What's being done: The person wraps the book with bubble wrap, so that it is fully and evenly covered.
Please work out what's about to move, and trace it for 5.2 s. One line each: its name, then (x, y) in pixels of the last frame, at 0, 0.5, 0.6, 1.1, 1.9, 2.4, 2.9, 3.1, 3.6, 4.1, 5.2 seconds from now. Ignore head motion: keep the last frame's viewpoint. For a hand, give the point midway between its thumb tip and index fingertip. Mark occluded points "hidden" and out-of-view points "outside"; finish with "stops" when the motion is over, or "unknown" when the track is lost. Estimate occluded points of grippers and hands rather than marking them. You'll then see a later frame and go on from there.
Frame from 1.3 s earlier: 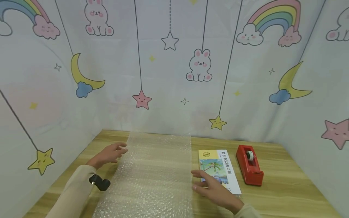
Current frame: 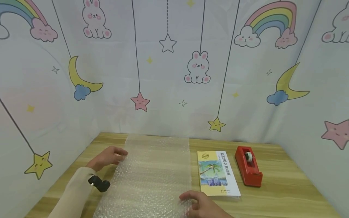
left hand: (124, 155) (119, 161) (119, 163) (116, 168) (114, 167) (121, 160) (144, 159) (154, 162) (172, 158) (187, 156) (204, 163)
right hand: (179, 205) (186, 199) (187, 198) (192, 193) (194, 188) (200, 180) (210, 175) (213, 175) (221, 176) (224, 179) (224, 178)

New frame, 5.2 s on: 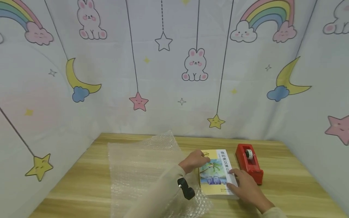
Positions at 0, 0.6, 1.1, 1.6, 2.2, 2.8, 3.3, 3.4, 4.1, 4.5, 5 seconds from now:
yellow paperback book with palm tree cover: (216, 171) (216, 172) (219, 171) (220, 170) (218, 169) (218, 168) (217, 166) (217, 166) (210, 166) (204, 165) (195, 166)
left hand: (203, 162) (204, 158) (205, 158) (208, 160) (206, 157) (205, 156) (204, 155) (203, 154) (196, 155) (191, 156) (183, 156)
right hand: (224, 177) (223, 179) (225, 178) (225, 178) (225, 176) (225, 172) (224, 169) (224, 169) (217, 169) (211, 169) (203, 169)

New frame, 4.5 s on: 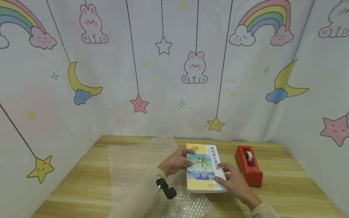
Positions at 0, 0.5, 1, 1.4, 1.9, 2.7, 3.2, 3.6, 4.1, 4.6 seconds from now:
yellow paperback book with palm tree cover: (204, 167) (195, 167) (187, 167) (181, 168) (172, 169) (161, 170) (156, 170) stops
left hand: (191, 157) (184, 157) (175, 158) (169, 159) (161, 159) (151, 160) (146, 161) (144, 161) stops
right hand: (211, 170) (203, 170) (195, 171) (187, 172) (179, 173) (168, 174) (163, 175) (161, 176) stops

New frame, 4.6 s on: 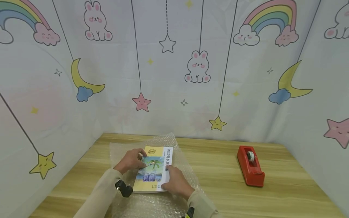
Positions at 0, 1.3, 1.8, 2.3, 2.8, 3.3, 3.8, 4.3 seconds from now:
clear bubble wrap sheet: (154, 197) (154, 197) (154, 197) (154, 197) (148, 199) (149, 197) (151, 182) (151, 172)
left hand: (144, 161) (142, 165) (137, 173) (120, 194) (122, 203) (125, 192) (126, 184) (129, 178)
right hand: (162, 176) (160, 175) (159, 180) (157, 188) (153, 208) (153, 215) (164, 196) (164, 177)

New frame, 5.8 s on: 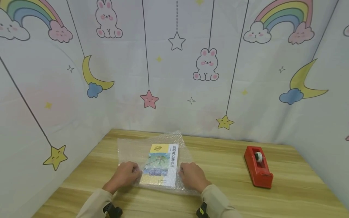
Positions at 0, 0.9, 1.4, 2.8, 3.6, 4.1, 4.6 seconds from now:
clear bubble wrap sheet: (158, 168) (159, 168) (159, 168) (159, 165) (159, 165) (160, 164) (165, 165)
left hand: (138, 172) (138, 172) (128, 160) (124, 141) (126, 144) (132, 138) (144, 137)
right hand: (177, 171) (167, 175) stops

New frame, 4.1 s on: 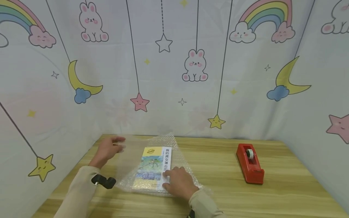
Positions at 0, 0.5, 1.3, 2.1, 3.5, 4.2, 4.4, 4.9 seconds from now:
clear bubble wrap sheet: (153, 168) (157, 168) (162, 169) (163, 170) (165, 171) stops
left hand: (123, 143) (135, 140) (156, 153) (158, 159) (154, 167) stops
right hand: (161, 179) (161, 178) (161, 178) (160, 179) (167, 147) (166, 143) stops

